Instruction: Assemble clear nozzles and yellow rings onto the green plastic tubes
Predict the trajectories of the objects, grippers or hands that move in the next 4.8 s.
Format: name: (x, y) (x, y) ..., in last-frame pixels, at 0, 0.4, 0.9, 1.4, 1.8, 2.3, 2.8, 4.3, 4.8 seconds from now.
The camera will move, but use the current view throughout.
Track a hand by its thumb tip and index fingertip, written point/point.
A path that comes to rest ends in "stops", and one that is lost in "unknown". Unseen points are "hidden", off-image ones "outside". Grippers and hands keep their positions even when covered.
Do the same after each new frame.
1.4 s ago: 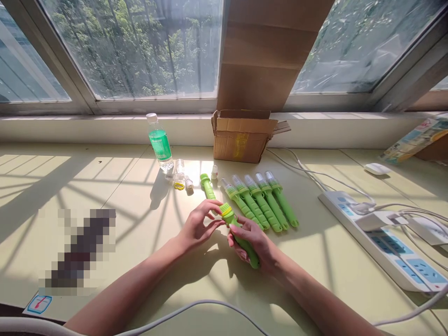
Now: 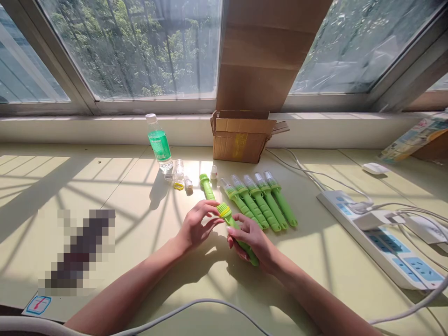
right hand: (228, 225)/(229, 227) (231, 220)/(227, 228) (230, 223)/(228, 231) (232, 219)/(228, 232) (229, 223)/(228, 227) (233, 218)/(231, 234) (230, 219)/(229, 229) (233, 219)/(230, 234) (230, 223)/(228, 229)

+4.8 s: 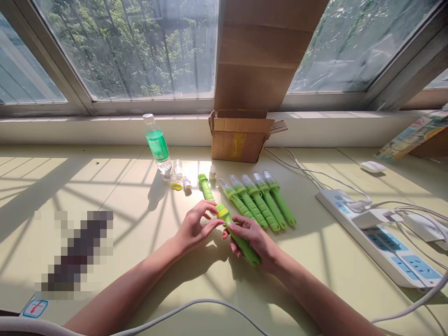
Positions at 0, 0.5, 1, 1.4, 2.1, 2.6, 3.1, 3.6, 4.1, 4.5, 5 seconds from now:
yellow ring: (223, 214) (227, 211) (231, 205) (231, 205) (230, 206) (230, 206) (230, 205) (230, 206) (230, 206) (231, 206) (220, 220)
small white nozzle insert: (187, 185) (187, 185) (187, 185) (187, 185) (187, 185) (187, 185) (187, 185) (187, 185) (193, 188) (200, 191) (202, 199)
left hand: (221, 223)/(219, 215) (222, 229)/(221, 224) (221, 220)/(220, 213) (216, 209)/(215, 211) (204, 204)/(199, 192) (203, 204)/(199, 189) (203, 203)/(200, 189) (202, 202)/(198, 187) (195, 200)/(194, 198) (197, 202)/(201, 190) (208, 206)/(201, 188)
right hand: (228, 223)/(227, 229) (229, 223)/(228, 229) (235, 213)/(226, 222) (234, 214)/(227, 222) (234, 214)/(226, 221) (235, 214)/(226, 221) (234, 214)/(225, 220) (234, 214)/(226, 220) (234, 214)/(226, 220) (234, 214)/(226, 220) (222, 230)/(223, 245)

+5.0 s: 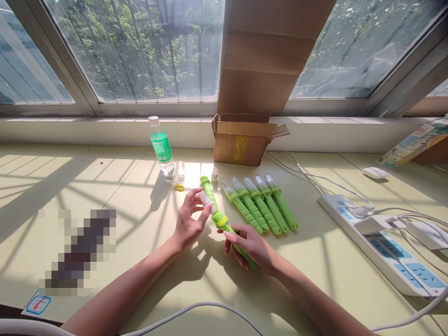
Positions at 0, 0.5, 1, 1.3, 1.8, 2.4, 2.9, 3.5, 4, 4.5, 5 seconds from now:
clear plastic nozzle cap: (179, 178) (179, 178) (179, 178) (179, 178) (179, 178) (179, 178) (176, 179) (185, 187) (192, 195) (193, 192) (210, 204)
left hand: (210, 208)/(203, 190) (213, 208)/(208, 199) (214, 207)/(203, 191) (215, 209)/(209, 193) (213, 207)/(205, 188) (191, 194)/(182, 175) (189, 194)/(183, 181) (186, 191)/(186, 190) (195, 200)/(190, 187) (198, 191)/(189, 185) (211, 206)/(206, 192)
right hand: (224, 233)/(225, 247) (223, 232)/(226, 245) (223, 235)/(221, 223) (224, 234)/(221, 223) (228, 231)/(218, 225) (229, 229)/(225, 235) (229, 229)/(225, 235) (229, 229)/(224, 234) stops

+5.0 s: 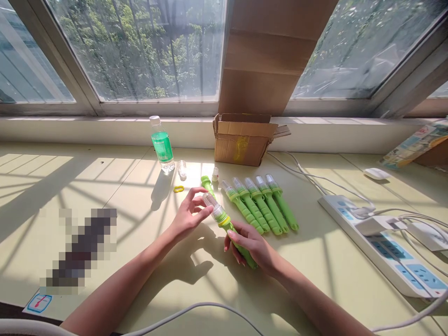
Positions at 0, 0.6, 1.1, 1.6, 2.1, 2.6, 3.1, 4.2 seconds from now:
green plastic tube: (237, 241) (236, 241) (237, 241) (236, 240) (237, 239) (231, 234) stops
yellow ring: (225, 222) (222, 222) (222, 222) (220, 219) (218, 217) (213, 214) (216, 215) (216, 218)
small white nozzle insert: (213, 205) (210, 208) (210, 208) (208, 205) (206, 204) (202, 201) (204, 202) (203, 207)
clear plastic nozzle cap: (211, 203) (209, 207) (208, 206) (207, 204) (205, 203) (200, 199) (202, 201) (201, 206)
left hand: (212, 206)/(207, 192) (212, 203)/(205, 197) (212, 202)/(204, 196) (210, 201)/(203, 195) (208, 199)/(200, 194) (203, 195)/(195, 191) (205, 197)/(197, 192) (211, 200)/(205, 197)
right hand: (227, 232)/(222, 236) (223, 235)/(231, 232) (223, 234)/(227, 233) (230, 223)/(229, 242) (228, 228)/(230, 233) (229, 233)/(222, 217) (225, 230)/(228, 235) (226, 235)/(226, 232)

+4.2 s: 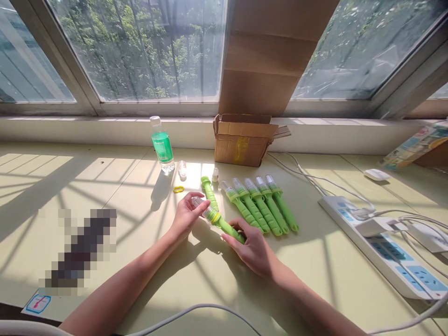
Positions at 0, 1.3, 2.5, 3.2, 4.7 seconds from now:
yellow ring: (216, 218) (212, 225) (214, 223) (214, 232) (214, 227)
small white nozzle insert: (203, 207) (201, 217) (203, 221) hidden hidden
clear plastic nozzle cap: (201, 206) (200, 216) (203, 221) (205, 228) (204, 226)
left hand: (210, 200)/(205, 198) (208, 201)/(203, 194) (207, 198)/(209, 209) (207, 206)/(207, 216) (211, 204)/(210, 218)
right hand: (226, 236)/(226, 233) (224, 240)/(222, 237) (237, 232)/(225, 224) (226, 245)/(219, 245) (233, 233)/(223, 225)

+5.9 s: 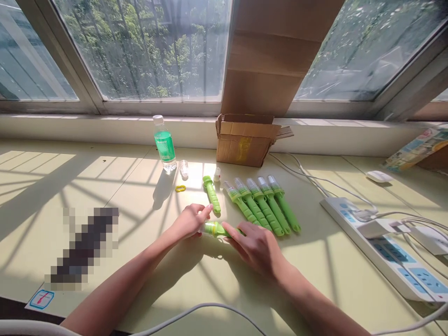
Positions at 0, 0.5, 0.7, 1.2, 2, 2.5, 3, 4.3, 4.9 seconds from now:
green plastic tube: (234, 233) (233, 238) (233, 241) (234, 233) (235, 241) (235, 243) (234, 232) (235, 220) (235, 221)
yellow ring: (215, 229) (216, 231) (218, 234) (215, 230) (218, 233) (218, 234) (218, 225) (228, 206) (229, 206)
clear plastic nozzle cap: (206, 228) (207, 227) (209, 229) (206, 229) hidden hidden (208, 221) (220, 195) (223, 193)
left hand: (214, 206)/(210, 222) (211, 209)/(210, 218) (211, 218)/(214, 219) (215, 206)/(213, 221) (216, 219)/(214, 216) (217, 232)/(216, 220) (209, 211)/(210, 203) (216, 217)/(221, 208) (215, 217)/(216, 212)
right hand: (232, 235)/(227, 227) (230, 239)/(234, 247) (229, 239)/(241, 254) (231, 236)/(226, 229) (228, 239)/(226, 244) (227, 241)/(228, 252) (231, 236)/(227, 226) (240, 227)/(234, 223) (231, 230)/(237, 240)

